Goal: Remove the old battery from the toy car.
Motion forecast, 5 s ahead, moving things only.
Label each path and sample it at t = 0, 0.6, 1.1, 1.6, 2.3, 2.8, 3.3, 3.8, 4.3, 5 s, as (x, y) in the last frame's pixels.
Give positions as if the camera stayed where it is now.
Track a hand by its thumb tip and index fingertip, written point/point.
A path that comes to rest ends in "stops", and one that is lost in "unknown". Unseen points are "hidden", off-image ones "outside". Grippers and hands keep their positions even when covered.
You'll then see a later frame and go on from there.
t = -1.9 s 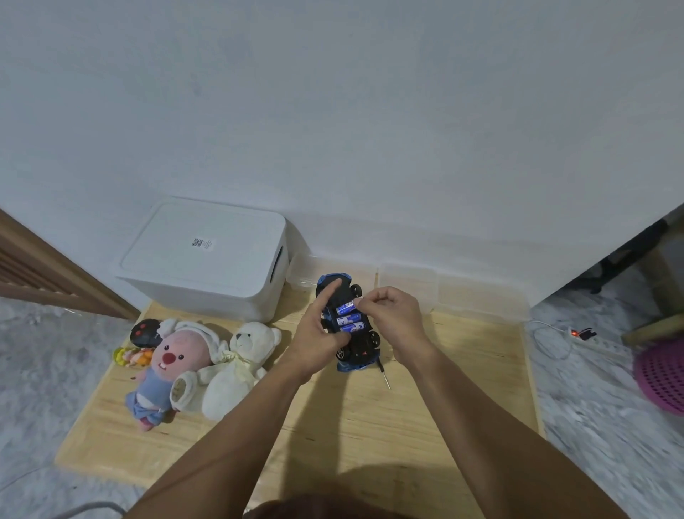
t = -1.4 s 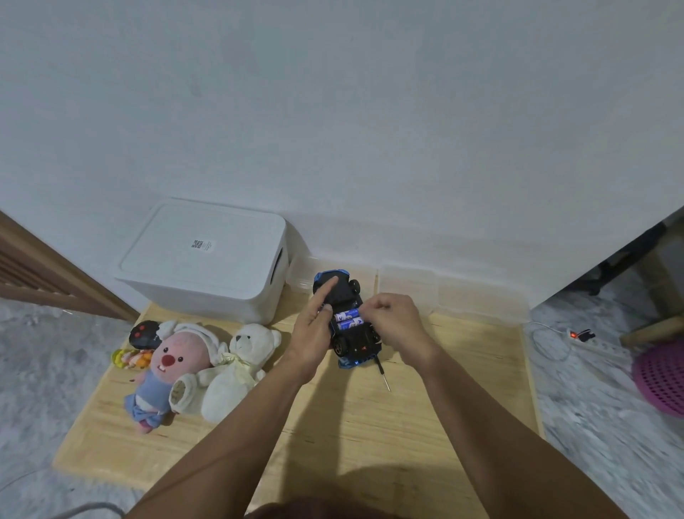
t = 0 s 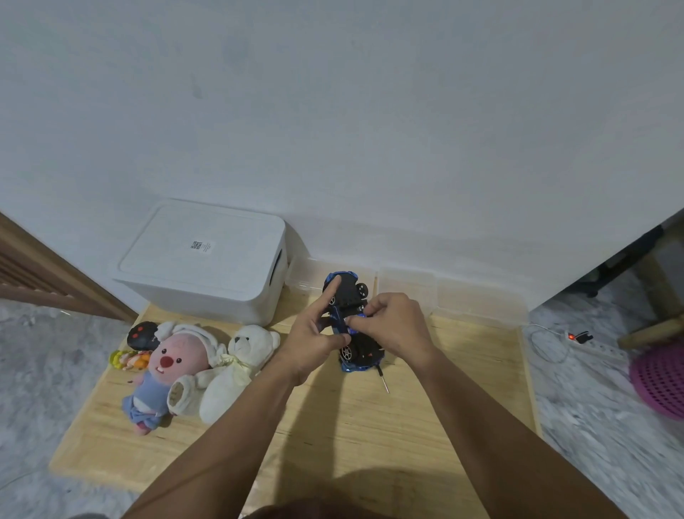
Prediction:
blue toy car: (352, 320) (351, 321) (353, 325) (349, 320) (352, 314) (350, 315) (354, 321) (369, 329) (378, 326) (387, 321)
bunch of blue AA batteries: (354, 322) (351, 326) (353, 325) (393, 327) (385, 330) (367, 322) (375, 325) (428, 333) (434, 339) (441, 347)
left hand: (343, 343)/(341, 280) (345, 343)/(347, 281) (342, 342)/(345, 280) (335, 317)/(335, 276) (342, 317)/(346, 275) (341, 315)/(343, 274) (348, 324)/(351, 283) (348, 319)/(350, 277) (361, 306)/(369, 294) (385, 351)/(375, 286)
right hand: (347, 321)/(363, 316) (354, 323)/(359, 317) (351, 326)/(347, 318) (382, 311)/(371, 307) (376, 315)/(368, 319) (376, 312)/(366, 307) (367, 310)/(363, 322) (419, 312)/(419, 318) (394, 314)/(393, 331) (426, 327)/(424, 330)

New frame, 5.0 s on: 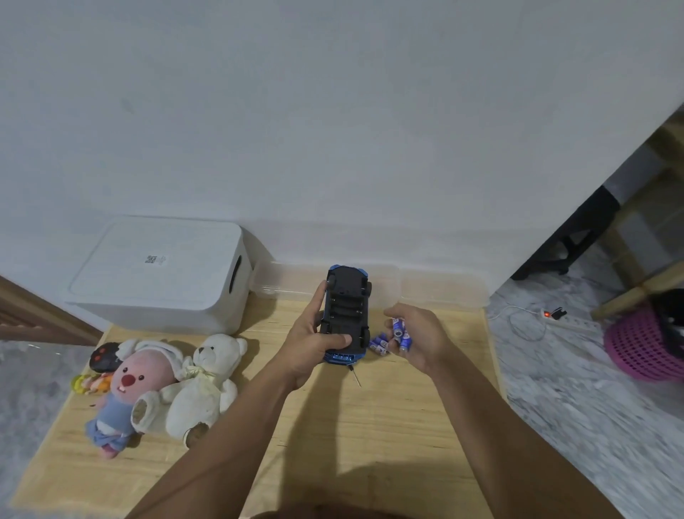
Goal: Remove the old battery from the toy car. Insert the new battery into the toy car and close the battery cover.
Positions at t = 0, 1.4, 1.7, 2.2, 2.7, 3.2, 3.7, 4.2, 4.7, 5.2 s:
blue toy car: (345, 315) (357, 320) (358, 321) (311, 337) (295, 349) (312, 360) (313, 369) (313, 362) stops
bunch of blue AA batteries: (401, 334) (428, 326) (431, 326) (414, 343) (389, 356) (390, 361) (432, 344) (461, 324) (454, 325) (462, 325)
clear plastic container lid: (442, 287) (442, 287) (442, 287) (442, 287) (442, 287) (442, 287) (442, 287) (442, 287) (445, 285) (451, 269)
left hand: (345, 344)/(331, 281) (364, 345)/(346, 286) (362, 342)/(340, 295) (323, 354)/(306, 331) (299, 337)/(290, 337) (328, 376)/(301, 342) (366, 363)/(329, 329) (431, 318)/(430, 315) (428, 284)/(414, 296) (430, 266)/(421, 274)
right hand: (385, 316)/(384, 320) (429, 305)/(426, 309) (426, 310)/(427, 310) (402, 324)/(402, 326) (371, 331)/(378, 338) (375, 338)/(377, 344) (422, 324)/(425, 324) (457, 311)/(462, 310) (454, 310)/(456, 305) (463, 311)/(463, 305)

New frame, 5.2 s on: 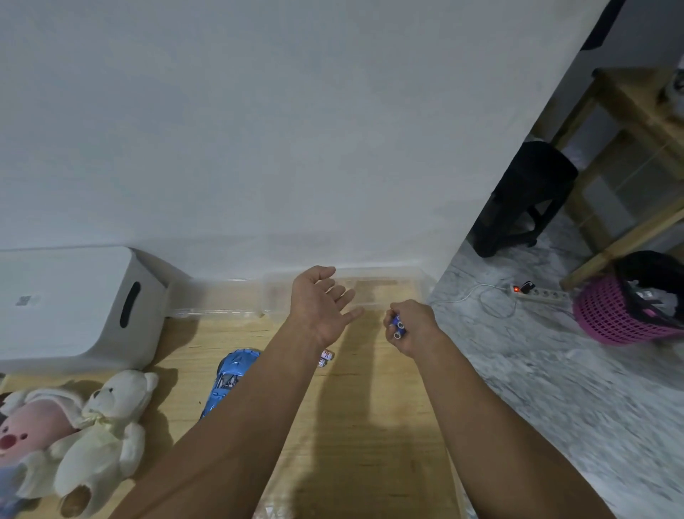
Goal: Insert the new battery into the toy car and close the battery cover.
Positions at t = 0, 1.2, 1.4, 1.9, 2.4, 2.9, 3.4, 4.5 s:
blue toy car: (229, 382) (229, 382) (229, 382) (229, 382) (229, 382) (237, 387) (229, 383) (176, 318)
bunch of blue AA batteries: (398, 326) (358, 288) stops
blue AA battery: (316, 353) (316, 353) (316, 353) (316, 353) (316, 353) (323, 335) (304, 337) (129, 311)
clear plastic container lid: (376, 270) (377, 286) stops
left hand: (339, 275)/(340, 280) (356, 351)/(347, 301) (358, 357)/(343, 303) (349, 359)/(344, 302) (301, 344)/(301, 318) (254, 398)/(223, 370) (239, 389)/(215, 364) (139, 281)/(195, 288)
right hand: (391, 314)/(389, 308) (403, 305)/(415, 294) (412, 311)/(409, 295) (411, 317)/(409, 294) (356, 330)/(355, 320) (337, 336)/(335, 332) (318, 325)/(307, 319) (195, 293)/(193, 302)

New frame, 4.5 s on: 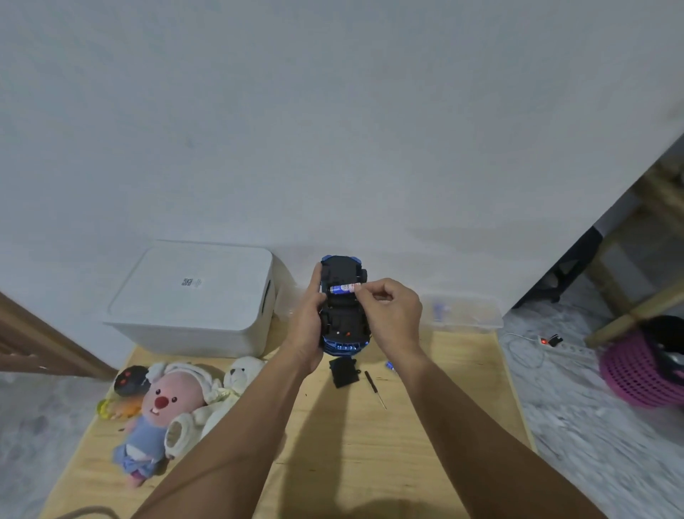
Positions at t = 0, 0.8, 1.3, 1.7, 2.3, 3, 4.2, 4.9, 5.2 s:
blue toy car: (343, 305) (329, 312) (353, 334) (361, 336) (361, 341) (380, 338) (381, 332) (361, 347) (361, 345)
blue AA battery: (344, 288) (329, 298) (353, 320) (363, 323) (363, 329) hidden (384, 321) (363, 333) (362, 330)
blue AA battery: (400, 366) (400, 366) (400, 366) (391, 367) (398, 341) (372, 323) (376, 330) (357, 345) (357, 343)
blue AA battery: (390, 366) (390, 366) (390, 366) (390, 366) (390, 366) (390, 366) (390, 366) (390, 366) (404, 360)
left hand: (328, 271)/(357, 283) (318, 286)/(344, 281) (342, 316)/(361, 292) (348, 317)/(368, 297) (346, 327)/(360, 300) (367, 320)/(373, 295) (371, 317)/(363, 290) (348, 333)/(348, 310) (347, 335)/(349, 308)
right hand: (359, 287)/(360, 293) (358, 308)/(347, 300) (413, 360)/(401, 359) (402, 366)/(389, 364) (401, 346)/(397, 341) (376, 326)/(372, 318) (386, 320)/(399, 319) (410, 361)/(409, 354) (412, 367)/(405, 362)

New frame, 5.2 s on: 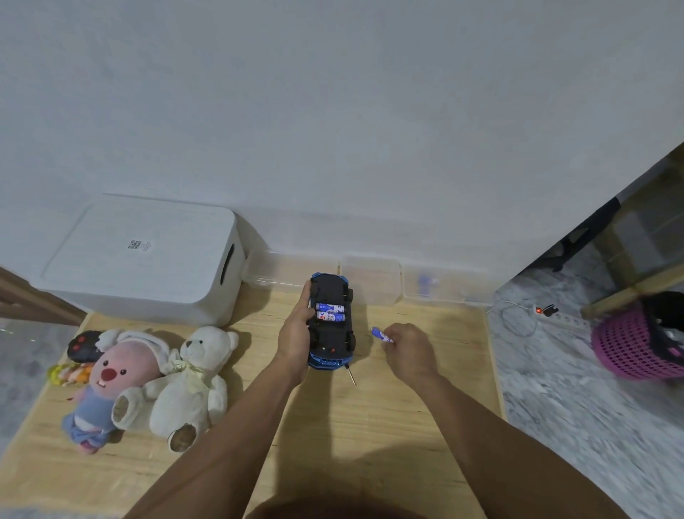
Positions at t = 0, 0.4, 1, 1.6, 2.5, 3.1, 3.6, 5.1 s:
blue toy car: (330, 321) (334, 320) (337, 317) (330, 320) (276, 329) (259, 326) (284, 327) (280, 332)
blue AA battery: (330, 307) (335, 307) (337, 302) (329, 305) (273, 315) (257, 313) (279, 320) hidden
blue AA battery: (330, 316) (330, 314) (337, 310) (331, 315) (275, 323) (259, 321) (284, 327) hidden
blue AA battery: (382, 335) (347, 316) (343, 318) (334, 324) (276, 331) (259, 329) (286, 332) hidden
black battery cover: (315, 350) (315, 350) (315, 350) (315, 350) (315, 350) (303, 345) (288, 301) (280, 329)
left hand: (315, 311)/(320, 281) (326, 314)/(337, 283) (337, 315)/(326, 269) (330, 315)/(312, 278) (257, 314)/(262, 290) (240, 314)/(247, 288) (266, 307)/(280, 284) (269, 317)/(259, 292)
right hand: (388, 344)/(382, 338) (358, 320)/(351, 309) (358, 321)/(355, 315) (362, 368)/(349, 321) (333, 349)/(330, 345) (311, 342)/(308, 331) (309, 298)/(293, 283) (345, 354)/(341, 346)

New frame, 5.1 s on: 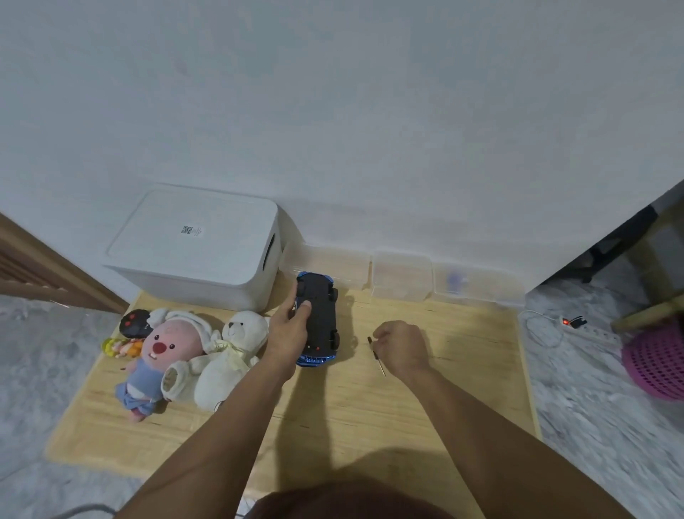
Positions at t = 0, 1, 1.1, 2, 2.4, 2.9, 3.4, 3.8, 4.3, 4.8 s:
blue toy car: (316, 319) (332, 329) (332, 329) (349, 318) (353, 318) (353, 317) (354, 315) (350, 312) (352, 312) (354, 307)
black battery cover: (317, 316) (333, 325) (333, 324) (350, 315) (354, 315) (354, 314) (355, 312) (351, 309) (352, 307) (355, 302)
small black screwdriver: (376, 354) hidden hidden hidden hidden hidden hidden (400, 310) (388, 269) (377, 260)
left hand: (307, 303)/(297, 280) (325, 313)/(316, 290) (325, 312)/(316, 290) (343, 301)/(335, 275) (348, 302)/(340, 274) (345, 300)/(336, 273) (346, 299)/(338, 272) (340, 293)/(332, 267) (341, 295)/(329, 262) (352, 286)/(344, 269)
right hand: (376, 345)/(372, 337) (378, 351)/(377, 355) (383, 351)/(378, 356) (365, 293)/(362, 296) (367, 294)/(364, 297) (365, 303)/(359, 293) (365, 300)/(359, 291) (397, 299)/(391, 281) (391, 263)/(387, 253) (374, 267)/(377, 245)

